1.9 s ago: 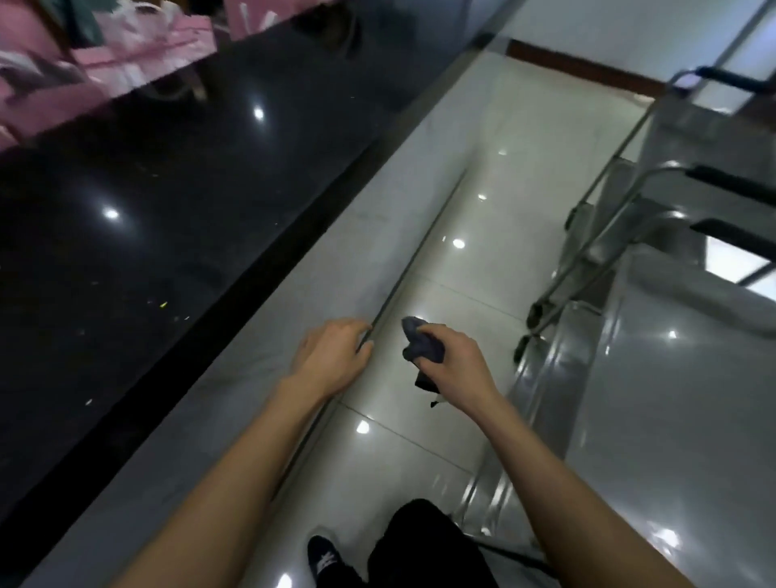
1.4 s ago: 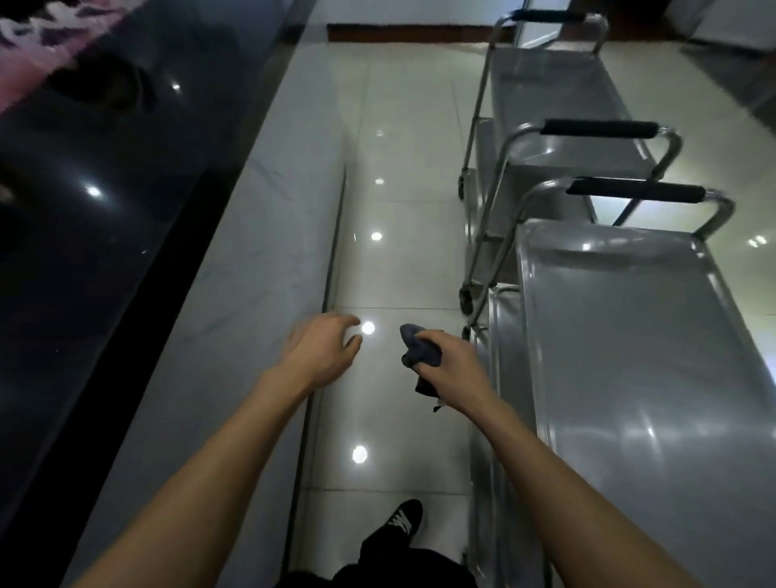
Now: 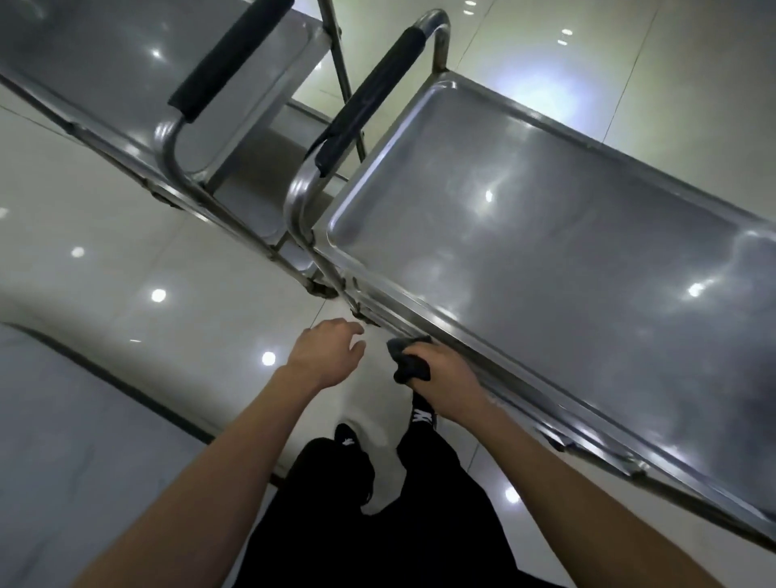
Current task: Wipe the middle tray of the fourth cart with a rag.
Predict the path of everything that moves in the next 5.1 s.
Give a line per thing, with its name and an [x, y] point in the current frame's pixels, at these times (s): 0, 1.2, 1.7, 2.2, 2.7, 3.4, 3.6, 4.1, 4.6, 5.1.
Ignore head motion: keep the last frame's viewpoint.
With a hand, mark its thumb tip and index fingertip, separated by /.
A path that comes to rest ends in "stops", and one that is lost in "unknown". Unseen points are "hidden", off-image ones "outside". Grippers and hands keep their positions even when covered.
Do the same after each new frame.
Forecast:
dark grey rag: [410, 361] [427, 329] [433, 318] [427, 313] [428, 313] [400, 298] [383, 280] [394, 288] [485, 346] [480, 336]
left hand: [362, 339]/[361, 326] [370, 316]/[376, 304] [393, 308]/[397, 293] [390, 321]/[397, 293] [394, 321]/[397, 294] [358, 309]/[362, 298] [353, 306]/[357, 299] [358, 306]/[359, 302] [431, 334]/[431, 330] [418, 323]/[420, 316]
right hand: [406, 379]/[403, 365] [427, 329]/[427, 321] [419, 318]/[427, 300] [418, 312]/[432, 295] [423, 315]/[433, 297] [391, 299]/[397, 281] [372, 282]/[376, 264] [386, 291]/[390, 273] [479, 345]/[491, 330] [473, 338]/[483, 319]

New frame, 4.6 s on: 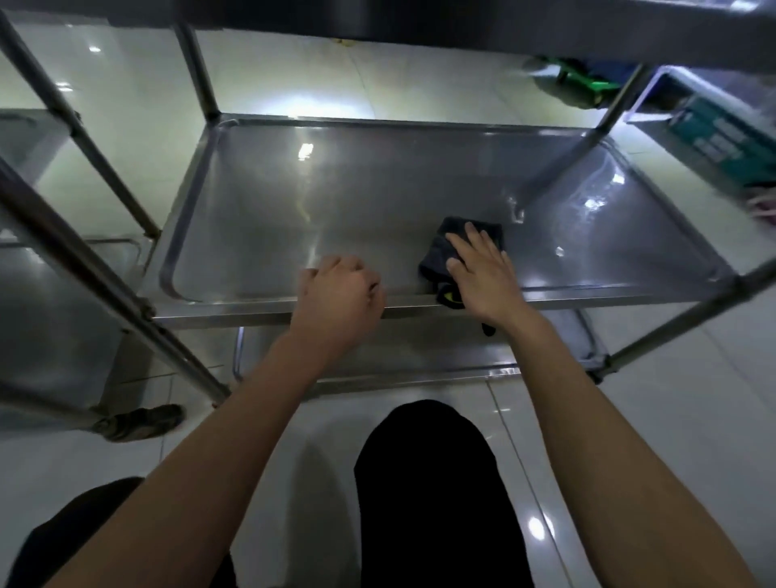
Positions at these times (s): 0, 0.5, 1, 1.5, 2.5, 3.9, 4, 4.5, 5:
dark grey rag: [461, 256] [443, 249] [280, 225] [229, 214] [457, 220] [427, 238] [457, 251] [448, 246] [443, 239]
left hand: [375, 285]/[369, 289] [341, 279]/[336, 278] [244, 286]/[234, 288] [243, 289]/[237, 281] [355, 262]/[349, 261] [413, 297]/[402, 284] [429, 309]/[419, 288] [399, 295]/[391, 279] [401, 286]/[393, 276]
right hand: [454, 256]/[451, 231] [437, 254]/[429, 226] [264, 234]/[254, 208] [218, 223]/[204, 198] [447, 225]/[442, 199] [421, 243]/[411, 221] [451, 258]/[442, 237] [444, 255]/[435, 231] [440, 246]/[432, 222]

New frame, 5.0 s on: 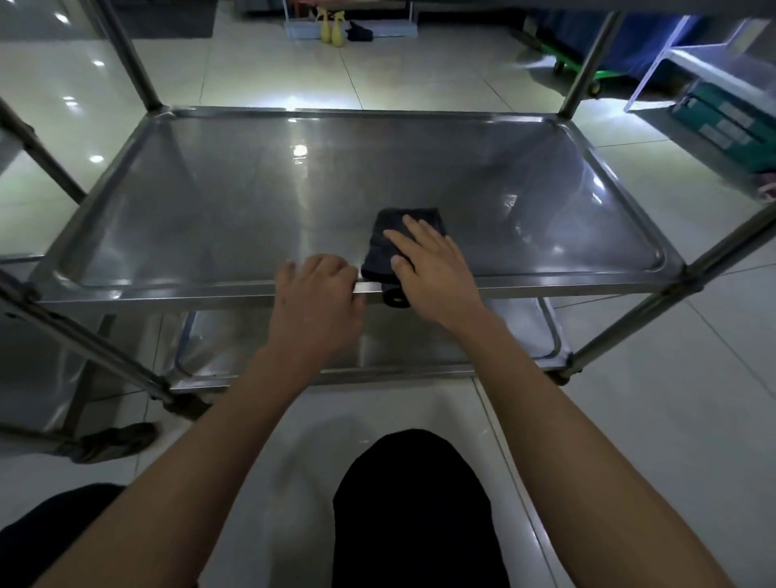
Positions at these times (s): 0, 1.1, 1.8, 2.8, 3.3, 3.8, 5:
dark grey rag: [403, 246] [592, 233] [392, 217] [579, 213] [380, 188] [479, 183] [559, 259]
left hand: [355, 299]/[348, 288] [507, 274]/[498, 266] [354, 255]/[351, 254] [475, 249]/[461, 252] [366, 229]/[362, 235] [456, 229]/[450, 231] [460, 270]/[444, 273]
right hand: [398, 253]/[391, 228] [582, 237]/[579, 217] [387, 223]/[377, 199] [565, 222]/[562, 204] [372, 193]/[362, 174] [474, 184]/[472, 161] [542, 264]/[550, 240]

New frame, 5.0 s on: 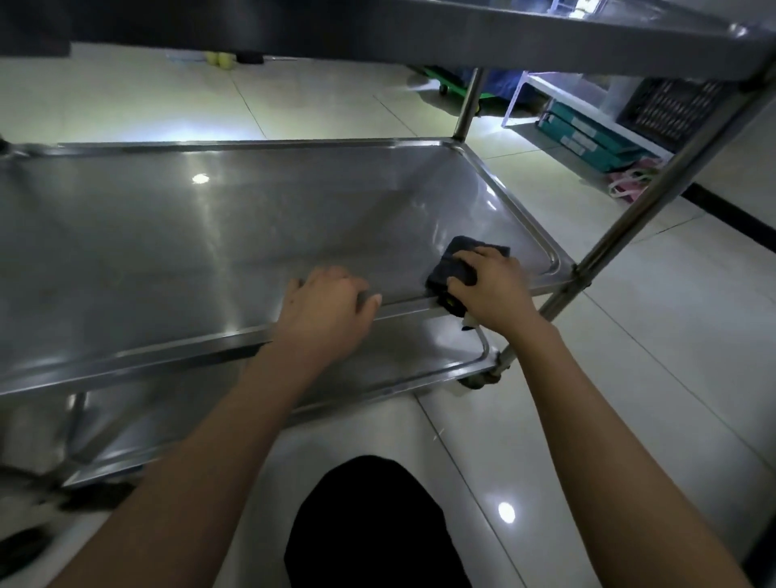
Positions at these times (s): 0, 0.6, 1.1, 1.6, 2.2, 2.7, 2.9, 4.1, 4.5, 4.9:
dark grey rag: [466, 269] [377, 337] [286, 384] [224, 409] [212, 407] [107, 424] [152, 412] [297, 369] [161, 385] [126, 390]
left hand: [378, 293]/[363, 297] [266, 410]/[273, 387] [222, 438]/[224, 421] [175, 465]/[172, 448] [113, 487]/[113, 473] [94, 496]/[99, 490] [106, 484]/[109, 470] [185, 427]/[188, 418] [128, 465]/[133, 450] [130, 464]/[135, 452]
right hand: [452, 276]/[456, 253] [372, 362]/[369, 329] [296, 404]/[272, 380] [226, 408]/[221, 387] [197, 423]/[187, 400] [84, 449]/[66, 432] [134, 433]/[118, 413] [283, 378]/[283, 359] [149, 394]/[138, 381] [115, 400]/[102, 386]

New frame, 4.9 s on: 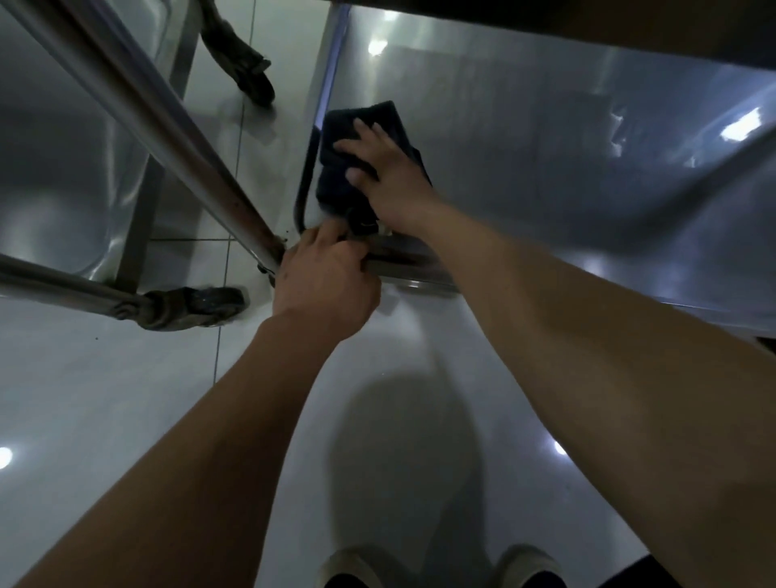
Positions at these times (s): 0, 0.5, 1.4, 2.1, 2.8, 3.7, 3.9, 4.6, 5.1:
dark grey rag: [365, 162] [609, 190] [433, 143] [519, 182] [639, 260] [635, 241] [640, 239] outside outside
left hand: [365, 267]/[364, 253] [510, 253]/[502, 240] [400, 250]/[394, 247] [441, 254]/[427, 245] [583, 321]/[577, 293] [574, 288]/[576, 284] [587, 277]/[580, 278] [775, 304]/[758, 291] [660, 249]/[644, 241]
right hand: [352, 171]/[336, 144] [596, 193]/[596, 164] [413, 146]/[405, 116] [508, 198]/[493, 161] [625, 279]/[618, 242] [619, 258]/[603, 223] [625, 261]/[608, 225] outside [770, 247]/[767, 207]

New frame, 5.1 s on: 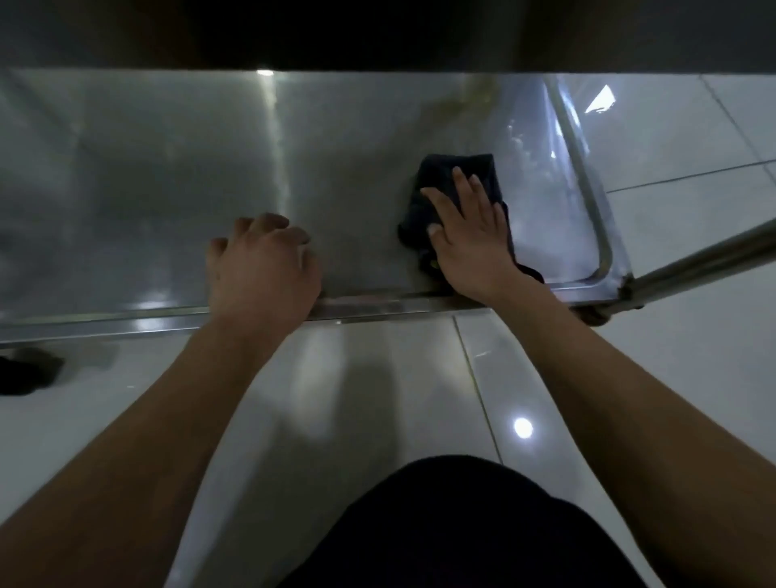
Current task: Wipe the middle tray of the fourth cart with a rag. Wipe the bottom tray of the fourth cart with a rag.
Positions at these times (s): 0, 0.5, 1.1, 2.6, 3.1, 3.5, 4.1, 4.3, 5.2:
dark grey rag: [456, 211] [280, 184] [508, 185] [426, 196] [462, 272] [632, 387] hidden hidden hidden
left hand: [302, 251]/[303, 243] [235, 261]/[249, 253] [423, 257]/[414, 248] [330, 258]/[329, 255] [399, 311]/[390, 306] [644, 399]/[621, 368] unknown
right hand: [435, 224]/[429, 185] [263, 204]/[244, 171] [495, 194]/[491, 158] [399, 215]/[407, 177] [456, 307]/[450, 264] [621, 420]/[616, 365] unknown

